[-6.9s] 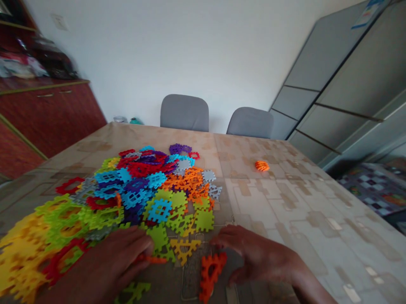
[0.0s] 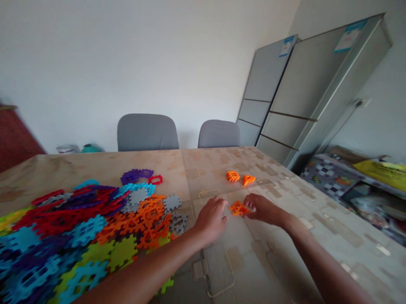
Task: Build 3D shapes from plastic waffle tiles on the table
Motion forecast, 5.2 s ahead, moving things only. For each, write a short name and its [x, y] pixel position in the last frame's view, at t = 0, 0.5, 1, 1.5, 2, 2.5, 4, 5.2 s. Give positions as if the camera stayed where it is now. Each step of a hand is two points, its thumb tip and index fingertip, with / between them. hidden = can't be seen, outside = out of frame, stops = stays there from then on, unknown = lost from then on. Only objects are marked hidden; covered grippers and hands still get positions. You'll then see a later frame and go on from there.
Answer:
stack of orange triangle tiles: [249, 180] [249, 180] [249, 180] [249, 180] [249, 180] [245, 177] [240, 178] hidden
orange triangle tile: [239, 209] [241, 209] [248, 196] [250, 176] [251, 177] [247, 175] hidden hidden
left hand: [224, 219]/[229, 207] [228, 219]/[233, 212] [225, 221]/[233, 214] [223, 221]/[234, 216] [223, 222]/[234, 218] stops
right hand: [249, 216]/[245, 209] [247, 213]/[241, 208] [251, 197]/[245, 195] [248, 178]/[247, 175] [247, 180]/[245, 177] [244, 175]/[242, 172] [231, 174]/[229, 170] unknown

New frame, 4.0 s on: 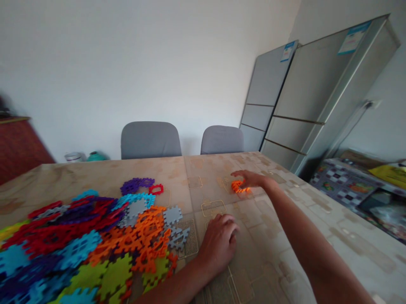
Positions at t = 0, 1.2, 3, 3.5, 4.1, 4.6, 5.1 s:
left hand: [229, 237]/[240, 235] [229, 237]/[240, 235] [229, 237]/[241, 235] [233, 235]/[241, 233] [127, 300]/[151, 283] outside outside

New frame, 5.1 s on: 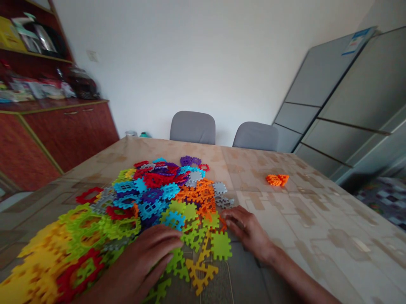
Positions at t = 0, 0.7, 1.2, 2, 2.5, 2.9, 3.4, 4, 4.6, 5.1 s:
orange square frame tile: [223, 223] [225, 228] [227, 227] [225, 228] [240, 228] [235, 230] [234, 229] [242, 225] [262, 205] [242, 236]
orange square frame tile: hidden hidden hidden hidden hidden hidden [192, 224] [199, 216] [243, 236] [240, 240]
left hand: [174, 253]/[188, 246] [182, 242]/[196, 239] [204, 216]/[210, 217] [188, 239]/[200, 240] [193, 224]/[187, 229] [190, 222]/[194, 221] [187, 232]/[192, 220] [188, 218]/[199, 214] [243, 220]/[247, 223] [210, 200]/[211, 191]
right hand: [226, 223]/[221, 221] [226, 216]/[220, 215] [231, 224]/[226, 223] [232, 222]/[225, 216] [246, 225]/[237, 218] [240, 226]/[235, 224] [238, 224]/[236, 224] [246, 220]/[244, 219] [263, 201]/[262, 202] [244, 233]/[242, 226]

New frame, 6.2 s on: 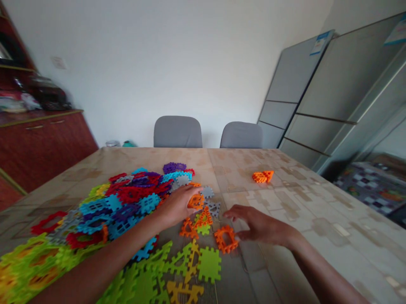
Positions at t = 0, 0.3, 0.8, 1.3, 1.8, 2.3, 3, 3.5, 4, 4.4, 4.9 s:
orange square window tile: [196, 202] [221, 229] [226, 239] [226, 239] [227, 238] [227, 237] [226, 236] [226, 238] [232, 236] stops
orange triangle tile: hidden hidden hidden hidden hidden hidden hidden [189, 192] [200, 226] [216, 286] hidden
left hand: [193, 210]/[206, 192] [216, 239]/[230, 211] [209, 217]/[214, 204] [189, 208]/[195, 202] [186, 200]/[195, 195] [191, 196]/[193, 189] [197, 196]/[197, 190] [187, 192]/[193, 193] [194, 239]/[201, 220] [203, 287]/[219, 263] [182, 237]/[186, 238]
right hand: [237, 236]/[223, 220] [243, 211]/[236, 203] [240, 237]/[229, 215] [234, 254]/[221, 233] [232, 255]/[223, 223] [233, 251]/[219, 231] [228, 245]/[221, 222] [228, 256]/[214, 232] [236, 253]/[223, 232] stops

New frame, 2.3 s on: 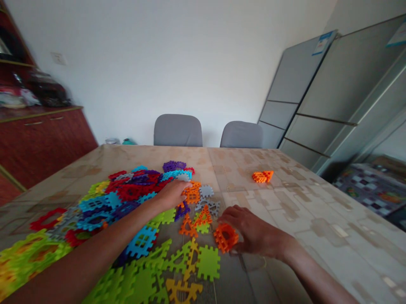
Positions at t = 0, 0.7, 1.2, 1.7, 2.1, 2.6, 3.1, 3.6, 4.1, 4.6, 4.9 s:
orange triangle tile: hidden hidden [189, 191] [200, 225] [215, 285] hidden hidden hidden hidden hidden hidden
orange triangle tile: hidden hidden hidden hidden hidden [168, 202] [168, 202] [167, 202] [168, 217] [173, 214] [186, 221]
left hand: [191, 195]/[193, 188] [197, 195]/[196, 189] [187, 191]/[193, 192] [194, 238]/[200, 219] [202, 285]/[218, 262] [181, 236]/[185, 237] [165, 206]/[175, 199] [162, 208]/[167, 205] [161, 218]/[168, 211] [173, 211]/[175, 214] [188, 220]/[192, 220]
right hand: [232, 250]/[218, 231] [227, 244]/[221, 221] [227, 255]/[213, 231] [235, 252]/[222, 231] [235, 252]/[223, 231] [235, 251]/[222, 232] [231, 233]/[220, 221] [229, 236]/[219, 225] [231, 233]/[220, 223] [231, 231]/[221, 222] [231, 226]/[221, 220]

